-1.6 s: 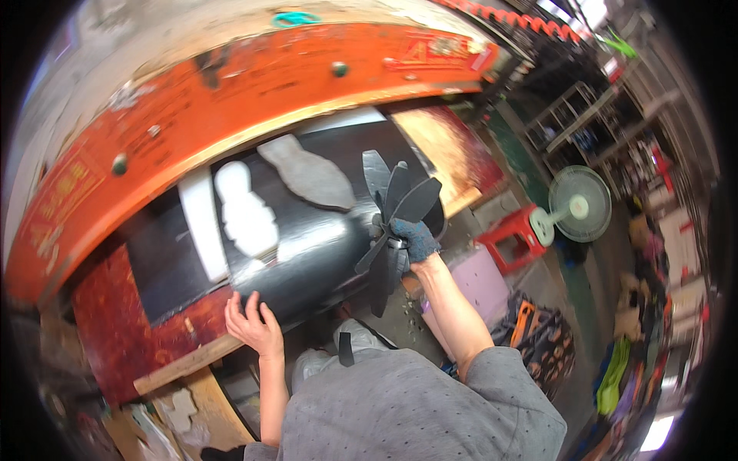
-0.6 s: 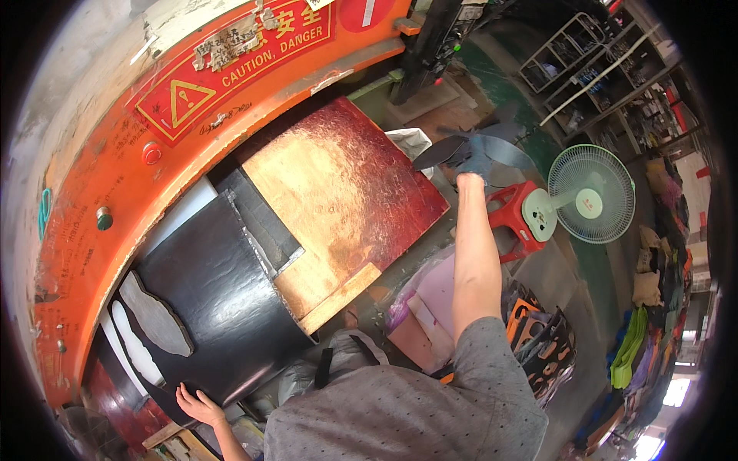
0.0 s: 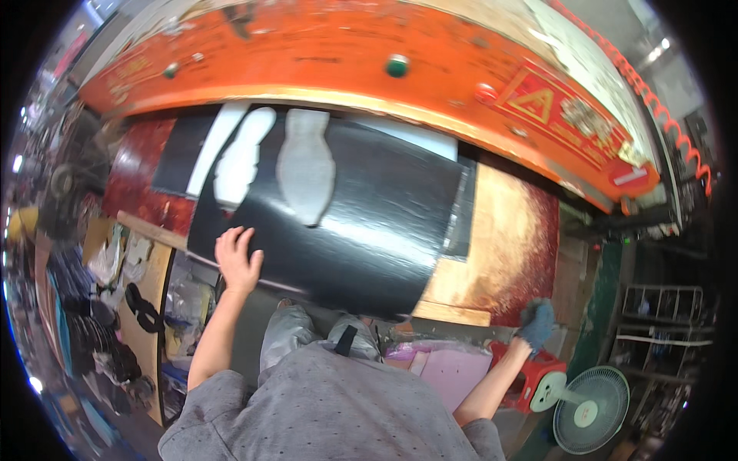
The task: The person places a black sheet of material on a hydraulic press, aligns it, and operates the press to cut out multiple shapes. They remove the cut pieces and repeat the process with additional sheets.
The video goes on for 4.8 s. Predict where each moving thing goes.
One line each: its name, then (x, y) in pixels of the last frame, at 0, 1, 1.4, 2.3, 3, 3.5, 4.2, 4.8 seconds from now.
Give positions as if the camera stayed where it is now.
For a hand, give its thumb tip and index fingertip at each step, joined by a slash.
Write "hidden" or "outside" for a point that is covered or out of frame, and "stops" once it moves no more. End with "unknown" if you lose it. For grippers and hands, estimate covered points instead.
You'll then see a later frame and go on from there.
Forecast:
sole-shaped cutting die: (306, 165) (328, 165) (507, 234) stops
large glossy black sheet: (334, 219) (341, 212) (345, 216) (380, 246) (302, 322) (374, 375) (372, 381) (440, 431)
black scrap strip: hidden hidden hidden hidden (377, 398) (380, 423) outside outside
left hand: (258, 254)/(248, 231) (233, 234)/(210, 211) (229, 234)/(209, 215) (239, 285)/(229, 273) (270, 289)/(290, 319) (363, 347)/(350, 349) (389, 403)/(390, 401) outside
right hand: (541, 305)/(538, 300) (316, 184)/(356, 151) (493, 240)/(518, 234) (216, 255)/(250, 230) (342, 378)/(349, 379) (330, 416)/(338, 414) outside outside

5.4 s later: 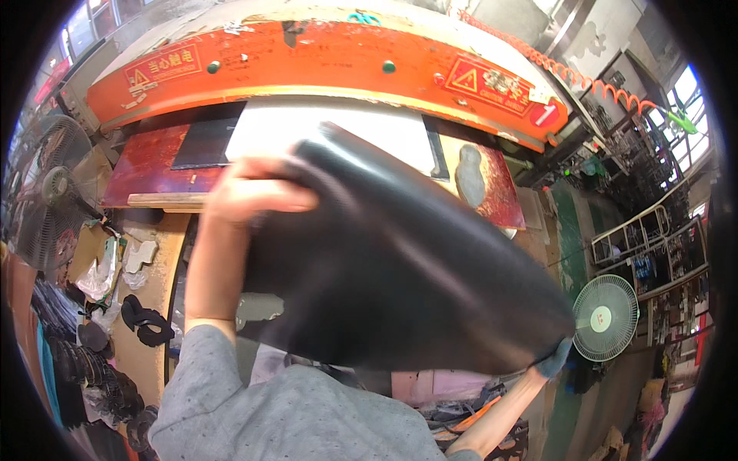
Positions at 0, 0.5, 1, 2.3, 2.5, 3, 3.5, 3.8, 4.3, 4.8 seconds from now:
large glossy black sheet: (398, 265) (311, 210) (332, 196) (333, 193) (331, 210) (344, 217) (338, 205) (324, 177) (324, 171) (321, 152)
left hand: (300, 210)/(319, 184) (190, 241)/(196, 220) (214, 182)/(220, 170) (226, 190)/(226, 187) (226, 187)/(223, 187) (228, 122)/(221, 118) (221, 169)/(226, 172) (214, 117)/(217, 121) (210, 175)/(207, 172) (234, 193)/(228, 198)
right hand: (566, 344)/(562, 320) (425, 245)/(427, 239) (436, 186)/(436, 185) (410, 239)/(419, 239) (421, 232)/(424, 232) (427, 137)/(433, 139) (413, 193)/(419, 198) (406, 146)/(411, 158) (441, 155)/(460, 153) (461, 188)/(483, 169)

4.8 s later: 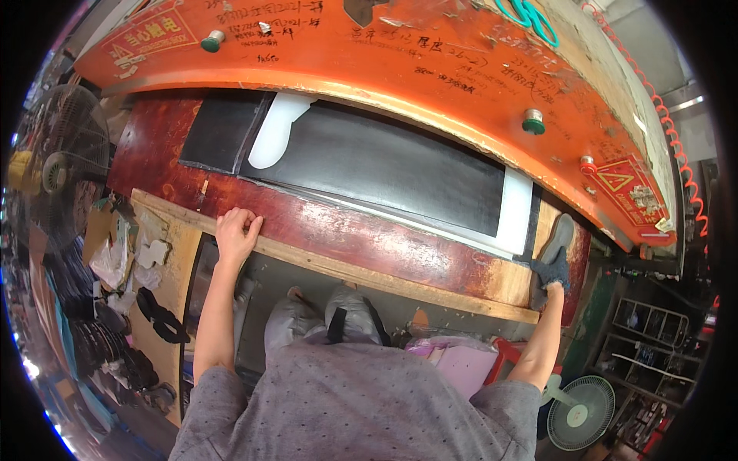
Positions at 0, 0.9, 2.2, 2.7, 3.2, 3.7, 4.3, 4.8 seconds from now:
sole-shaped cutting die: (552, 256) (400, 214) hidden hidden (362, 112) (351, 138) (398, 188) (407, 182)
red wooden sliding press table: (346, 219) (346, 219) (368, 170) (398, 181) (341, 164) (293, 196) (269, 224) (269, 224)
left hand: (259, 218)/(251, 224) (267, 248)/(261, 255) (300, 191)/(296, 177) (299, 184)/(294, 168) (305, 191)/(302, 175) (279, 235)/(276, 237) (266, 297)/(259, 299) (268, 272)/(261, 277)
right hand: (534, 264)/(564, 249) (404, 226)/(422, 182) (475, 161)/(474, 160) (401, 214)/(413, 208) (404, 214)/(416, 209) (326, 130)/(374, 106) (383, 169)/(396, 149) (384, 173)/(421, 152)

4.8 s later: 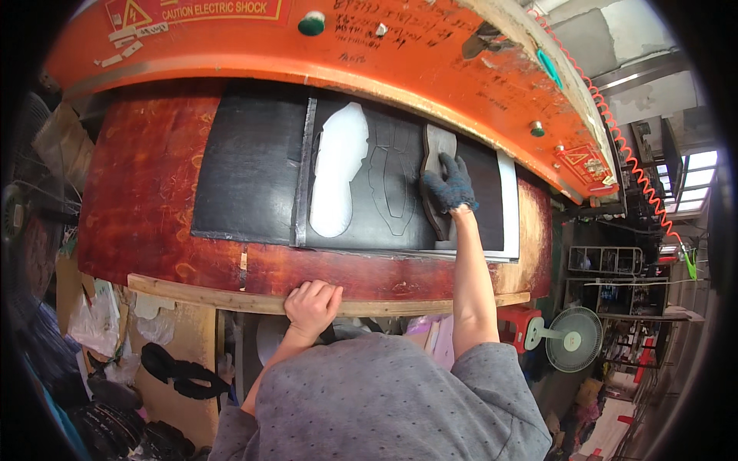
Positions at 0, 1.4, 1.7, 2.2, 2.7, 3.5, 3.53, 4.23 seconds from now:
sole-shaped cutting die: (438, 181) hidden hidden (437, 154) (434, 182) (474, 191) (474, 188) (475, 158)
red wooden sliding press table: (329, 236) (383, 148) (380, 154) (366, 190) (356, 223) (356, 223) (356, 223) (386, 178)
left hand: (340, 287)/(332, 294) (334, 151)/(327, 153) (330, 165)/(326, 163) (327, 227)/(319, 231) (325, 298)/(318, 302) (328, 288)/(321, 293) (328, 283)/(321, 288) (327, 193)/(320, 198)
right hand: (428, 175)/(449, 156) (438, 178)/(438, 177) (434, 189)/(433, 187) (458, 153)/(462, 153) (420, 163)/(452, 147) (462, 176)/(489, 166) (463, 180)/(492, 171) (491, 151)/(493, 154)

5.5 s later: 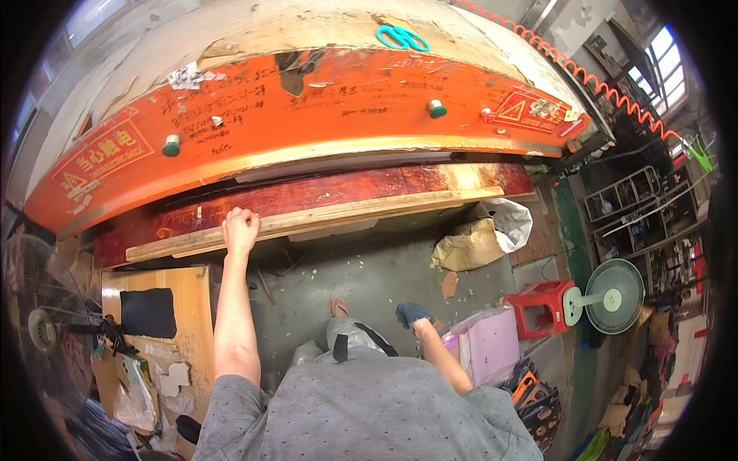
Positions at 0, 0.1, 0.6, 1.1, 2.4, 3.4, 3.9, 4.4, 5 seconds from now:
large glossy black sheet: (355, 287) (355, 287) (355, 287) (355, 287) (355, 287) (357, 229) (360, 251) (356, 269) (369, 261)
red wooden sliding press table: (317, 202) (313, 204) (319, 249) (322, 282) (316, 277) stops
left hand: (255, 216)/(251, 220) (258, 222)/(254, 226) (274, 289)/(268, 295) (284, 349)/(281, 355) (382, 293)/(389, 261) (400, 294)/(407, 269) (418, 321)/(411, 317) (286, 336)/(273, 332) (373, 367)/(357, 362)
right hand: (398, 306)/(397, 311) (400, 297)/(401, 300) (412, 271)/(418, 272) (399, 204)/(426, 185) unknown

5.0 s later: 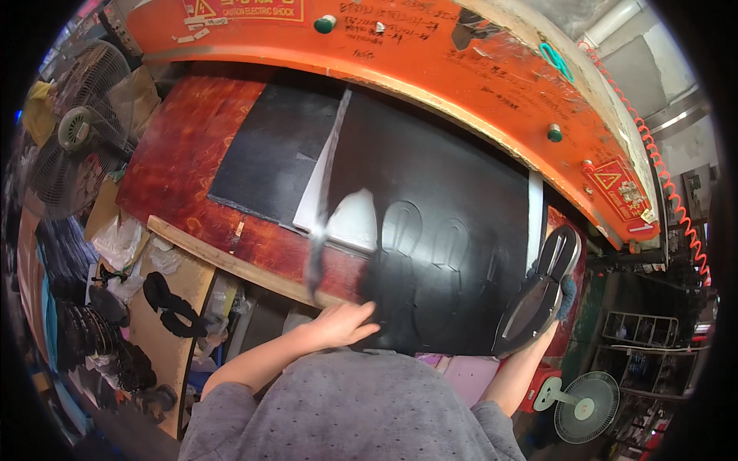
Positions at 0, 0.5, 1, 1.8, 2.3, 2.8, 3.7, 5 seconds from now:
sole-shaped cutting die: hidden (459, 205) (412, 155) (385, 141) stops
large glossy black sheet: (427, 230) (421, 218) (421, 218) (433, 235) (413, 236) (408, 252) (418, 256) (382, 288)
red wooden sliding press table: (346, 225) (346, 225) (346, 225) (346, 225) (346, 225) (368, 189) (376, 173) (341, 206)
left hand: (378, 325)/(365, 312) (312, 272)/(302, 263) (319, 282)/(310, 283) (312, 268)/(303, 269) (303, 266)/(291, 269) (311, 252)/(299, 255) (300, 221)/(285, 204) (294, 310)/(284, 309)

